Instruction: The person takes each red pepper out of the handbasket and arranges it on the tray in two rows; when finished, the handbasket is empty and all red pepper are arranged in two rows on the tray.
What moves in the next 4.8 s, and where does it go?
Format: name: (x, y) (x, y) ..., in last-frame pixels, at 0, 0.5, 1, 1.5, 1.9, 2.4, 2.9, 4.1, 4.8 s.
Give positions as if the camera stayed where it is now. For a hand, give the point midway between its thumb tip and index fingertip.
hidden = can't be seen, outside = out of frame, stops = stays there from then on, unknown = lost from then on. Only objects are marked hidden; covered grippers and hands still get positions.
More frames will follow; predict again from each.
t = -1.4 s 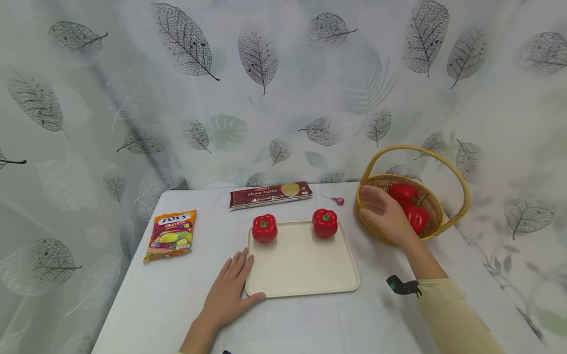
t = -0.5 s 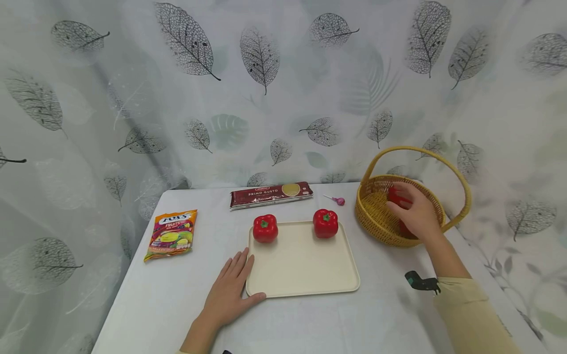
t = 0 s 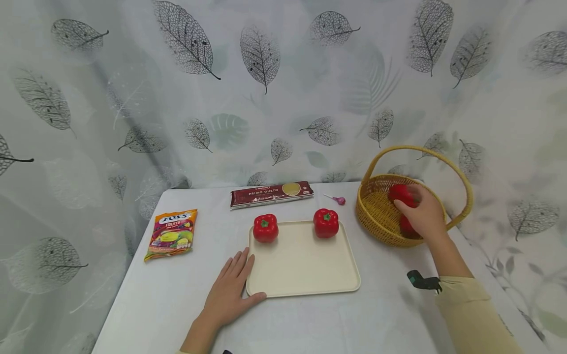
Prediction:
red bell pepper: (408, 226) (408, 226) (404, 222) (400, 220) (395, 218) (395, 215) (392, 210) (389, 203) (385, 204)
right hand: (404, 193) (413, 202) (411, 208) (403, 212) (401, 210) (402, 208) (399, 204) (396, 198) (393, 198)

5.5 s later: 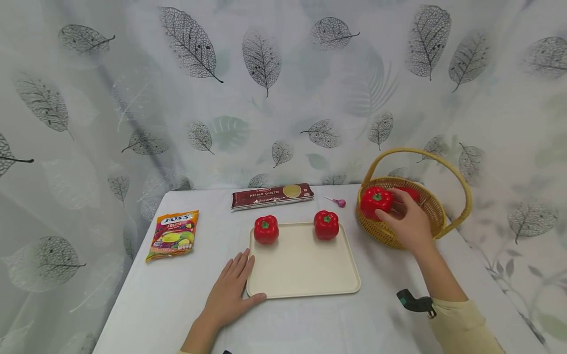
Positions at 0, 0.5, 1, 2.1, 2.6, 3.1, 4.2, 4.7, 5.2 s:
red bell pepper: (377, 203) (362, 207) (345, 215) (317, 231) (308, 238) (299, 244) (283, 257) (276, 263) (271, 269)
right hand: (386, 201) (371, 206) (353, 213) (324, 232) (315, 237) (305, 242) (289, 255) (282, 260) (277, 265)

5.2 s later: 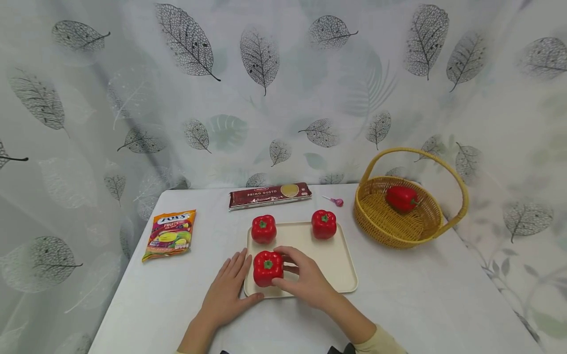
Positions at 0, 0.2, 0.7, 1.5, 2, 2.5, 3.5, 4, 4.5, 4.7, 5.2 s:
right hand: (275, 265) (272, 265) (270, 268) (271, 269) (271, 270) (271, 270) (280, 262) (296, 253) (317, 242) (326, 238) (348, 225)

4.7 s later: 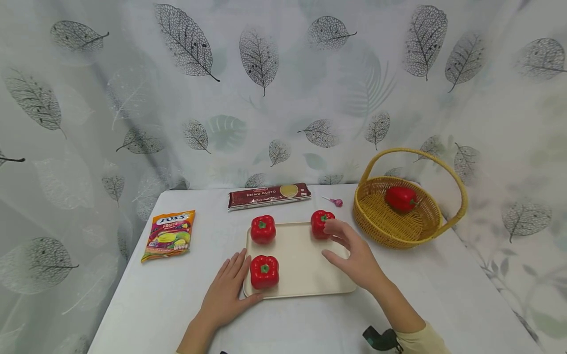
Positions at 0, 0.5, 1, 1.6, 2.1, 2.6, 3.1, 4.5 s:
right hand: (326, 238) (348, 225) (363, 216) (380, 205) (391, 198) (395, 195) (400, 192) (411, 195)

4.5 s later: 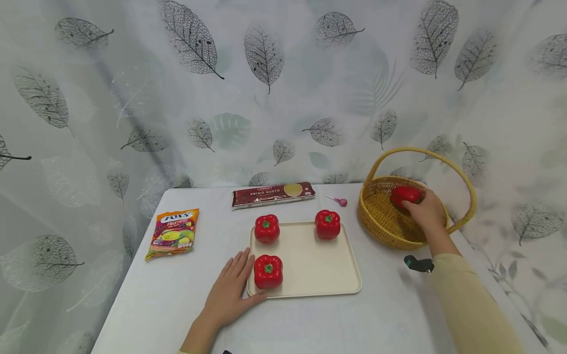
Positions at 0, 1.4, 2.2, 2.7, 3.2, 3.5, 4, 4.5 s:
right hand: (418, 195) (411, 197) (411, 191) (409, 190) stops

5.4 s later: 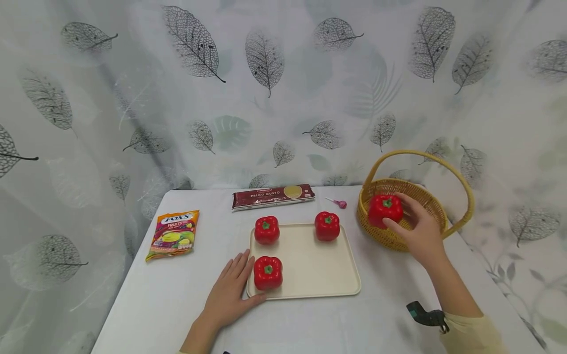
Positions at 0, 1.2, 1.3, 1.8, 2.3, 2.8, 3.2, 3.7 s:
red bell pepper: (385, 210) (355, 242) (353, 245) (342, 258) (338, 263) stops
right hand: (392, 206) (361, 240) (358, 242) (347, 254) (342, 259) stops

